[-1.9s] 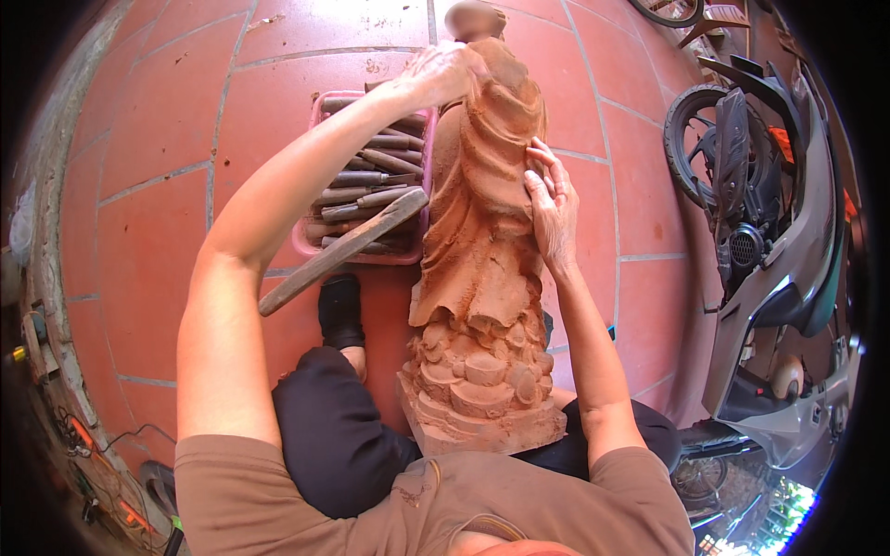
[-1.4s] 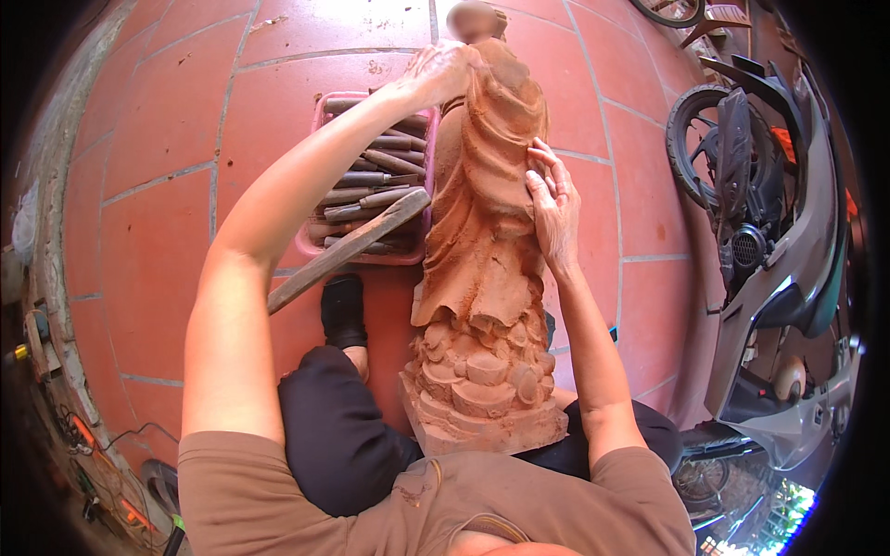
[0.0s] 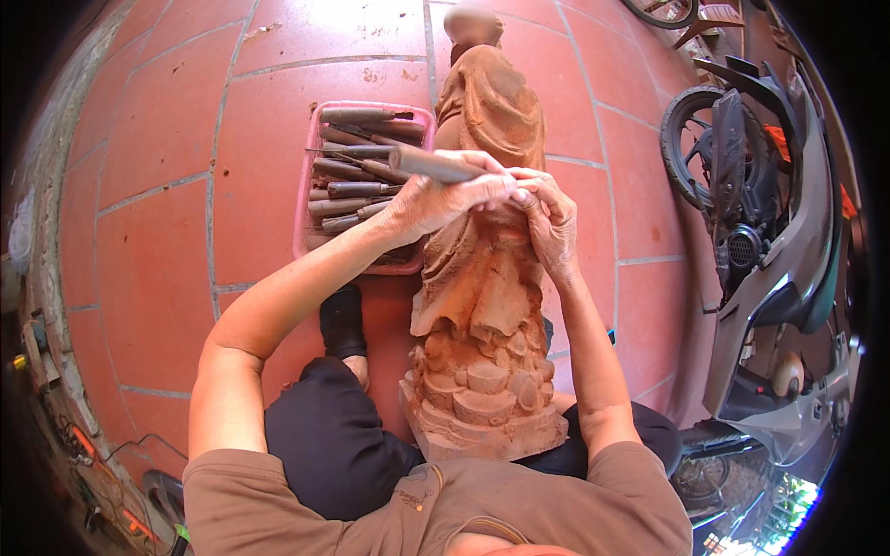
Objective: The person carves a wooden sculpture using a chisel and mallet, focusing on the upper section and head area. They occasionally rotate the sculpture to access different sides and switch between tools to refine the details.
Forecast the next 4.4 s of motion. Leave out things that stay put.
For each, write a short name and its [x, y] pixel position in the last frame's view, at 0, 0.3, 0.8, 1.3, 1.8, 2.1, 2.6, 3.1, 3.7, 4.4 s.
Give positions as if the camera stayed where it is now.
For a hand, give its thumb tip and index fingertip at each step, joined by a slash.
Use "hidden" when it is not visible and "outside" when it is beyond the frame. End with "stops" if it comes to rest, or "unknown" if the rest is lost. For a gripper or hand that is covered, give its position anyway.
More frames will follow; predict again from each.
wooden-handled chisel: [448, 168] [397, 48] [426, 57] [379, 51] [400, 50] [441, 43] [426, 54] [429, 57] [462, 96] [467, 98]
left hand: [509, 186]/[511, 191] [451, 50]/[451, 56] [469, 73]/[465, 73] [419, 55]/[419, 56] [433, 43]/[438, 47] [476, 43]/[478, 48] [471, 55]/[473, 58] [480, 58]/[479, 67] [499, 92]/[490, 89] [501, 95]/[486, 86]
right hand: [516, 191]/[512, 179] [519, 164]/[535, 132] [486, 84]/[500, 60] [474, 96]/[474, 79] [465, 132]/[457, 121] [504, 153]/[527, 112] unknown

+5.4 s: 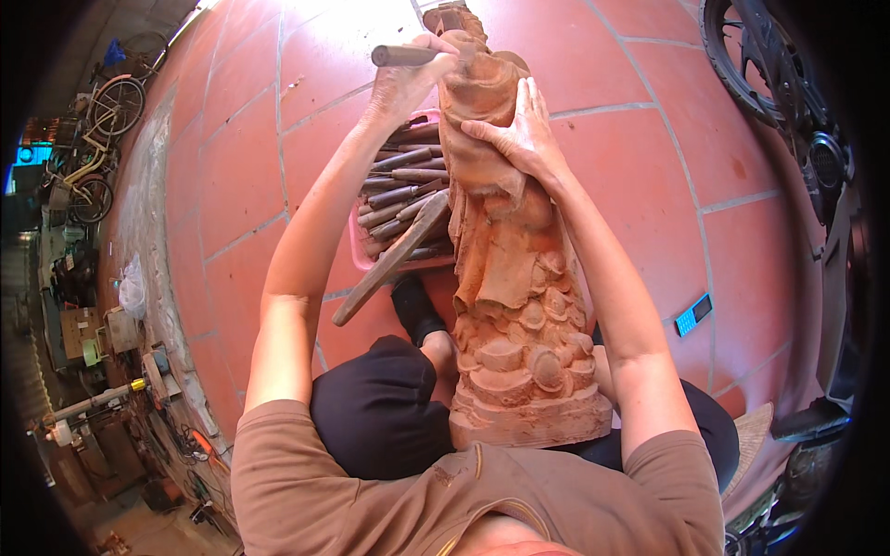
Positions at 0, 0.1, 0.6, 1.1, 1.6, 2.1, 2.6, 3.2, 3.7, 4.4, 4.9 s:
wooden-handled chisel: [416, 56] [420, 69] [419, 40] [441, 61] [423, 63] [409, 46] [394, 44] [407, 42] [397, 37] [395, 62] [391, 43]
left hand: [454, 65]/[454, 65] [456, 69]/[456, 70] [459, 57]/[462, 58] [472, 60]/[470, 64] [461, 65]/[461, 69] [454, 55]/[457, 63] [442, 48]/[451, 53] [447, 34]/[456, 38] [437, 31]/[450, 37] [441, 58]/[451, 60] [435, 47]/[447, 51]

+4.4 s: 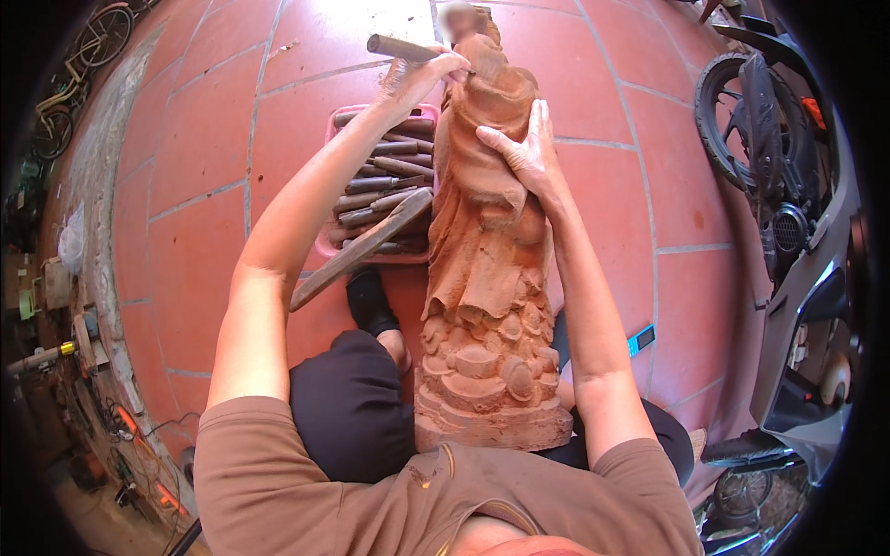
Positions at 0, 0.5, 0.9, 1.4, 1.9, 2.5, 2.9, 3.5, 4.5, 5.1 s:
wooden-handled chisel: [413, 51] [415, 31] [412, 52] [409, 60] [405, 57] [420, 67] [408, 55] [398, 60] [422, 67] [423, 65]
left hand: [461, 60]/[469, 65] [458, 48]/[466, 55] [456, 53]/[461, 55] [456, 53]/[463, 55] [456, 50]/[461, 52] [465, 61]/[466, 61] [459, 53]/[461, 52] [454, 57]/[455, 64] [482, 73]/[477, 80] [480, 75]/[476, 81]

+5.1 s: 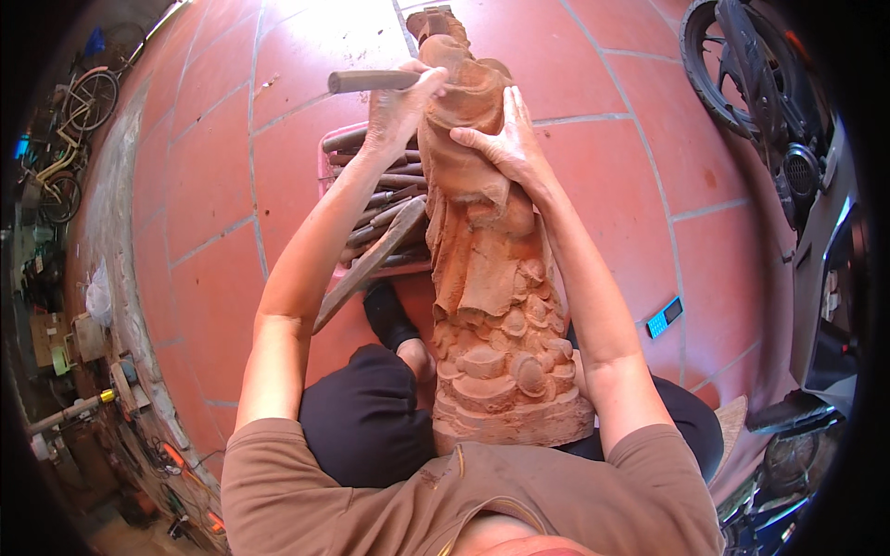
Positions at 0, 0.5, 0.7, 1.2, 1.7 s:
wooden-handled chisel: [385, 81] [436, 119] [423, 132] [422, 139] [424, 127]
left hand: [442, 77]/[441, 83] [476, 111]/[470, 107] [459, 120]/[453, 118] stops
right hand: [455, 133]/[509, 87] [498, 121]/[515, 98] stops

